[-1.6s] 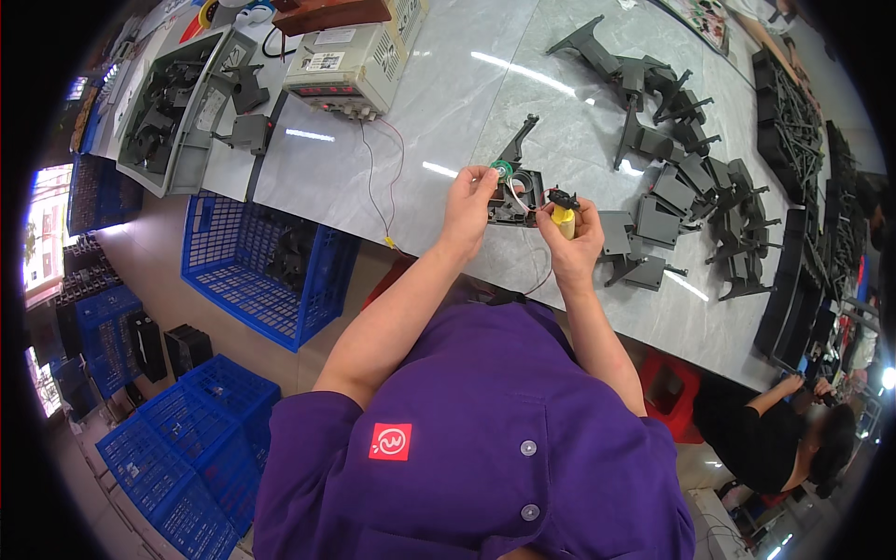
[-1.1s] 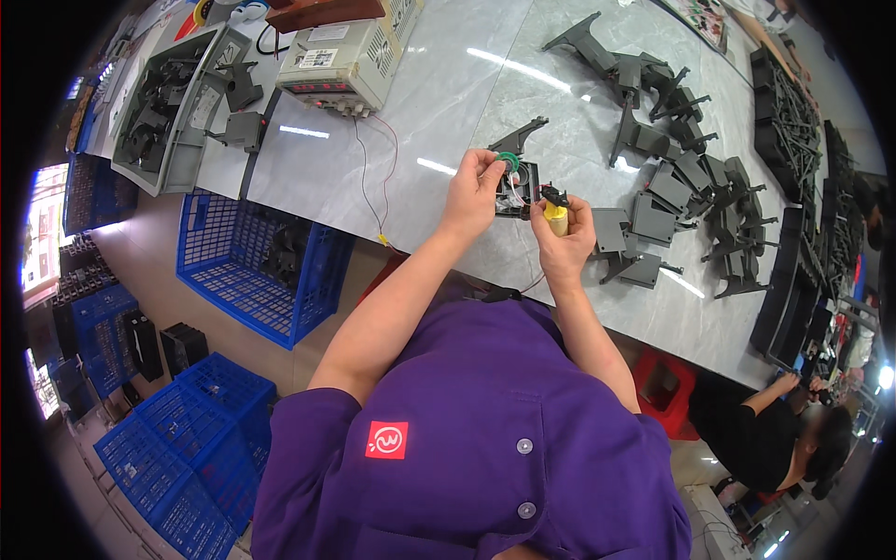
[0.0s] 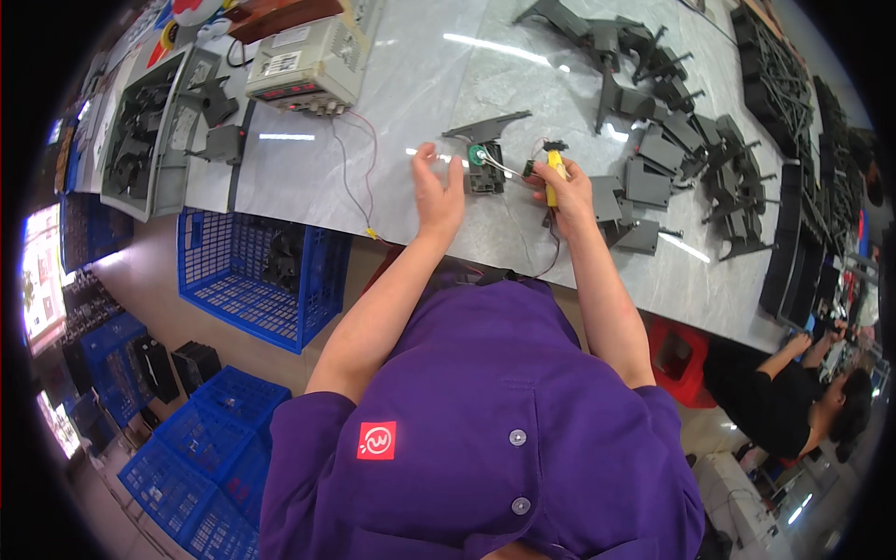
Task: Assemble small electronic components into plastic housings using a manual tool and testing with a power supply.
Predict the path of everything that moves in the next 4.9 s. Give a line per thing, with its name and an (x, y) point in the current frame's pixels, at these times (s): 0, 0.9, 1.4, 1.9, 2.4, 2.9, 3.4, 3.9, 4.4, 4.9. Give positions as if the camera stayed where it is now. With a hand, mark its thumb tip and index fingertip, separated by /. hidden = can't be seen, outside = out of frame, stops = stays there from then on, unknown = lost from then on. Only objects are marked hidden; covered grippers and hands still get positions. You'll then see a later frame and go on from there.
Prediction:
open gray housing with wires and circuit boards: (486, 161) (504, 162) (498, 159) (493, 159) (501, 167) (473, 167) (480, 161) (474, 156) (416, 139) (405, 143)
yellow test plug with wire: (554, 175) (556, 215) (552, 221) (551, 216) (552, 214) (527, 203) (509, 212) (512, 211) (493, 185) (481, 127)
left hand: (456, 161)/(434, 148) (499, 189)/(498, 165) (510, 194)/(513, 184) (510, 205)/(510, 179) (494, 186)/(460, 161) (472, 167)/(467, 164) (493, 177)/(480, 161) (492, 187)/(480, 159) (430, 169)/(421, 140) (418, 175)/(410, 148)
right hand: (536, 165)/(547, 159) (550, 213)/(550, 192) (539, 226)/(544, 203) (538, 219)/(542, 196) (538, 217)/(546, 197) (513, 210)/(523, 189) (495, 213)/(510, 190) (502, 211)/(518, 201) (478, 196)/(495, 178) (516, 210)/(531, 183)

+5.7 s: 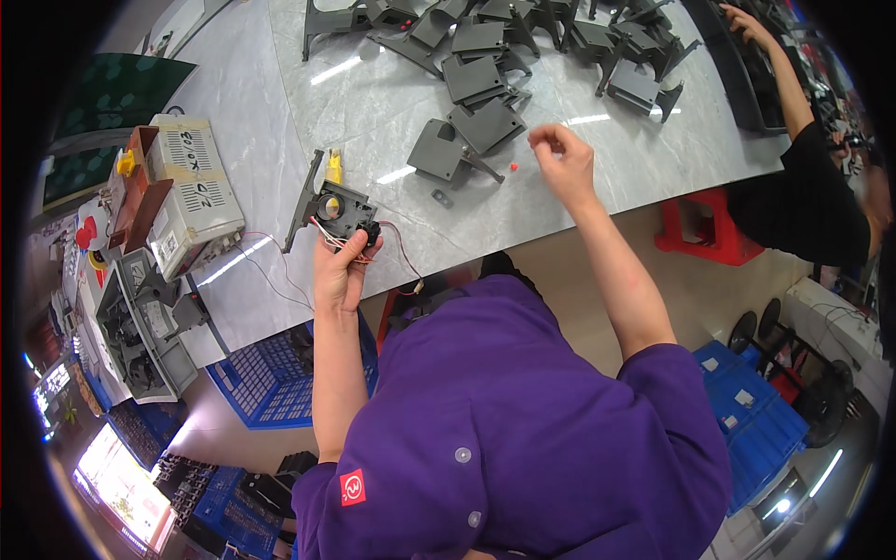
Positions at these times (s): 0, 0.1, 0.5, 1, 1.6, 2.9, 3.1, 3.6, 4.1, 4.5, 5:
open gray housing with wires and circuit boards: (340, 213) (339, 215) (331, 221) (332, 221) (327, 225) (332, 198) (308, 213) (279, 272) (288, 277) stops
small gray plastic plate: (442, 199) (442, 199) (442, 199) (442, 199) (442, 199) hidden hidden (445, 195) (515, 184) hidden hidden
tiny red button: (514, 167) (514, 168) (499, 180) hidden hidden hidden hidden hidden hidden hidden hidden
gray plastic housing with bracket: (440, 151) (440, 151) (436, 152) (386, 142) stops
gray plastic housing with bracket: (489, 126) (489, 126) (489, 126) (488, 124) (513, 124) (556, 109) (556, 109) (556, 109) (556, 109) (540, 106) (475, 118)
left hand: (362, 232)/(349, 210) (360, 235)/(347, 213) (354, 240)/(340, 219) (357, 240)/(342, 219) (353, 241)/(340, 222) (290, 225)/(331, 193) (280, 228)/(306, 209) (259, 287)/(271, 263) (266, 289)/(280, 268) (269, 288)/(282, 266) (272, 289)/(287, 267)
right hand: (539, 144)/(531, 130) (525, 165)/(519, 154) (507, 176)/(504, 163) (466, 170)/(462, 152) (503, 155)/(552, 113) (385, 187)/(386, 185) (372, 175)/(361, 181) (458, 192)/(467, 174) (512, 166)/(500, 166) (532, 122)/(563, 115) (483, 130)/(523, 86)

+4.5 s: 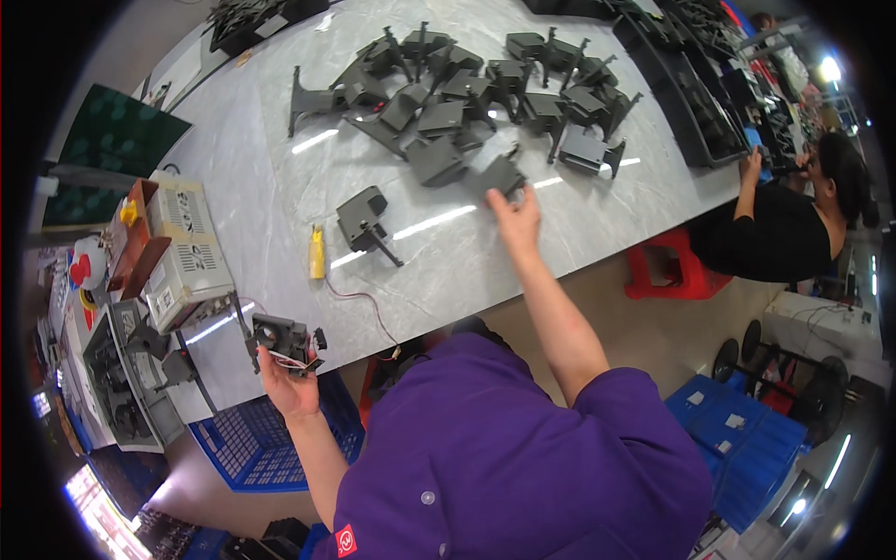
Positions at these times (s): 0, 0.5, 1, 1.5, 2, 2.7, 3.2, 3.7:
open gray housing with wires and circuit boards: (280, 340) (284, 341) (272, 365) (274, 374) (271, 375) (268, 370) (258, 365) (426, 449)
gray plastic housing with bracket: (363, 218) (363, 218) (358, 206) (344, 157) (360, 142) hidden hidden hidden
gray plastic housing with bracket: (497, 178) (438, 195) (436, 179) (436, 179) hidden hidden hidden hidden
gray plastic housing with bracket: (435, 160) (435, 160) (435, 160) (435, 160) (435, 106) (402, 112) hidden hidden
gray plastic housing with bracket: (398, 112) (398, 112) (398, 112) (398, 112) (325, 193) (291, 209) (291, 209) hidden
left hand: (259, 349)/(271, 330) (262, 350)/(276, 331) (255, 379)/(265, 361) (258, 388)/(263, 368) (255, 387)/(262, 368) (250, 384)/(258, 365) (237, 378)/(248, 347) (415, 465)/(422, 441)
right hand: (491, 193)/(520, 184) (446, 206)/(480, 162) (370, 205)/(375, 192) (342, 173)/(363, 169) (379, 131)/(388, 122) (422, 94)/(445, 75) (554, 207)/(538, 199) (652, 303)/(646, 294)

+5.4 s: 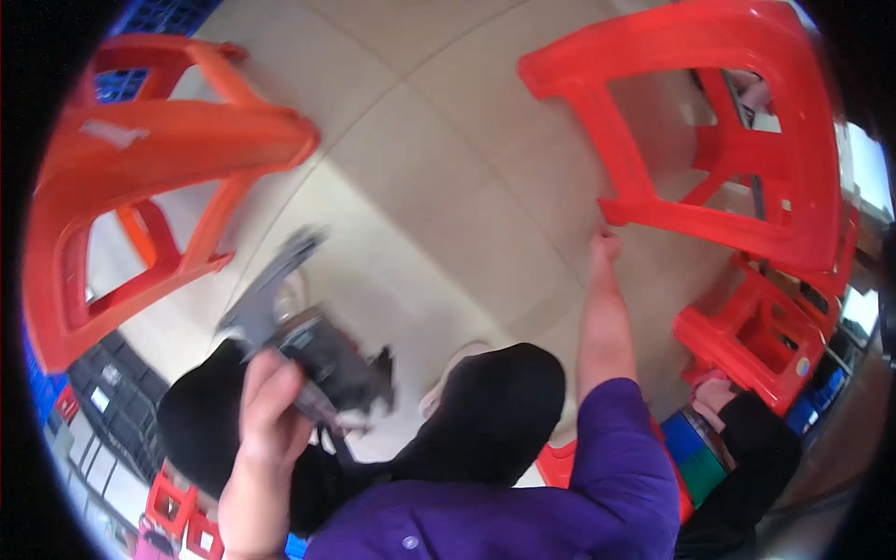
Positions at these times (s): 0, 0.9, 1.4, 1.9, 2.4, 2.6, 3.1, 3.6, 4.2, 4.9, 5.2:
open gray housing with wires and circuit boards: (319, 353) (400, 290) outside hidden hidden outside outside outside stops
left hand: (284, 370)/(326, 334) (407, 313)/(402, 273) unknown
right hand: (593, 226)/(597, 234) (611, 252)/(608, 257) outside/(540, 529) unknown

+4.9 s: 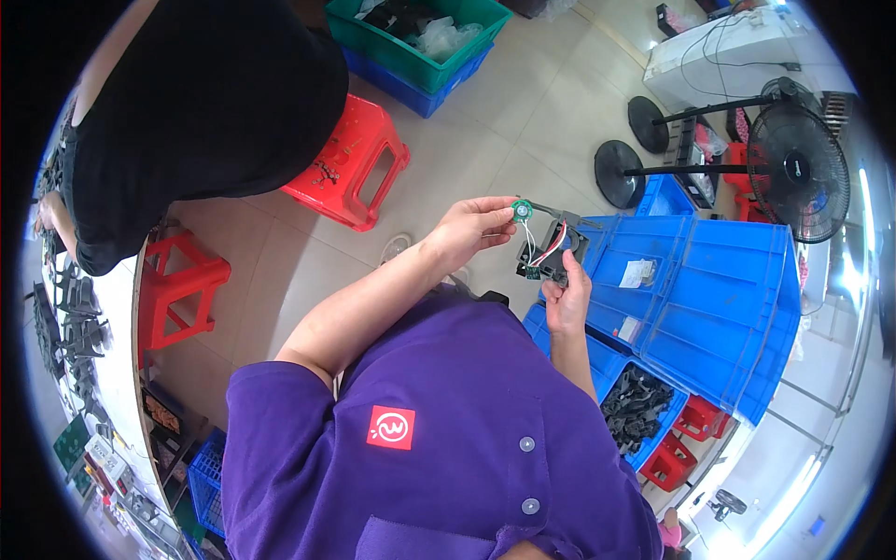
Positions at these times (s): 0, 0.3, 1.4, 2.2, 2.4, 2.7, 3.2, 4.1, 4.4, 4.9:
open gray housing with wires and circuit boards: (552, 246) (544, 244) (520, 191) (612, 65) (566, 19) outside outside outside outside outside
small gray plastic plate: hidden hidden hidden (637, 108) (621, 53) hidden hidden hidden hidden hidden
left hand: (509, 209)/(518, 205) (502, 204)/(511, 201) (489, 153)/(499, 154) (595, 44)/(608, 49) (547, 2)/(555, 7) outside outside outside outside outside
right hand: (570, 254)/(564, 265) (563, 252)/(556, 262) (542, 202)/(532, 215) (639, 96)/(631, 94) (621, 41)/(610, 38) outside unknown

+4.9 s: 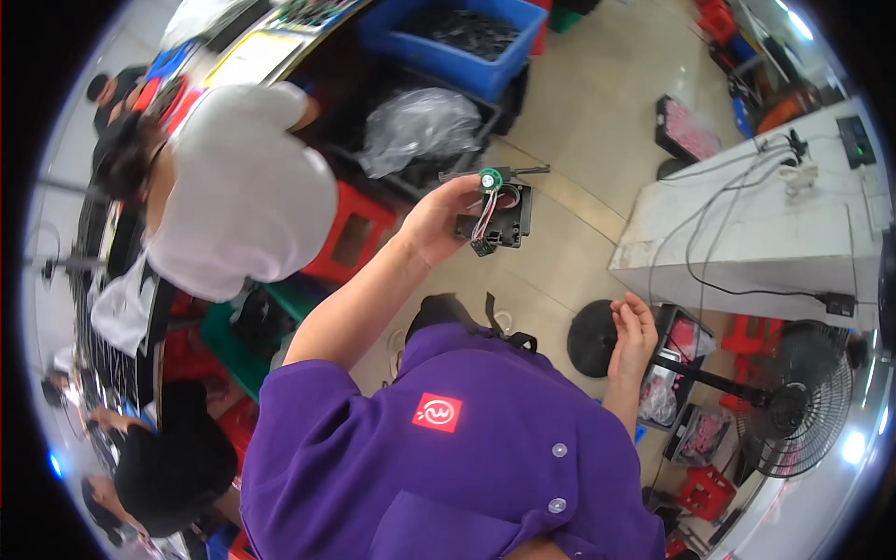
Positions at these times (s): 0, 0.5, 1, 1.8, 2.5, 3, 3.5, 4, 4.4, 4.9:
open gray housing with wires and circuit boards: (500, 214) (631, 89) (663, 34) outside outside outside outside outside outside outside
left hand: (476, 179)/(499, 182) (618, 62)/(630, 73) (654, 19)/(661, 25) outside outside outside outside outside outside outside
right hand: (625, 308)/(627, 295) (650, 100)/(637, 100) (673, 38)/(666, 41) outside outside outside outside outside outside outside

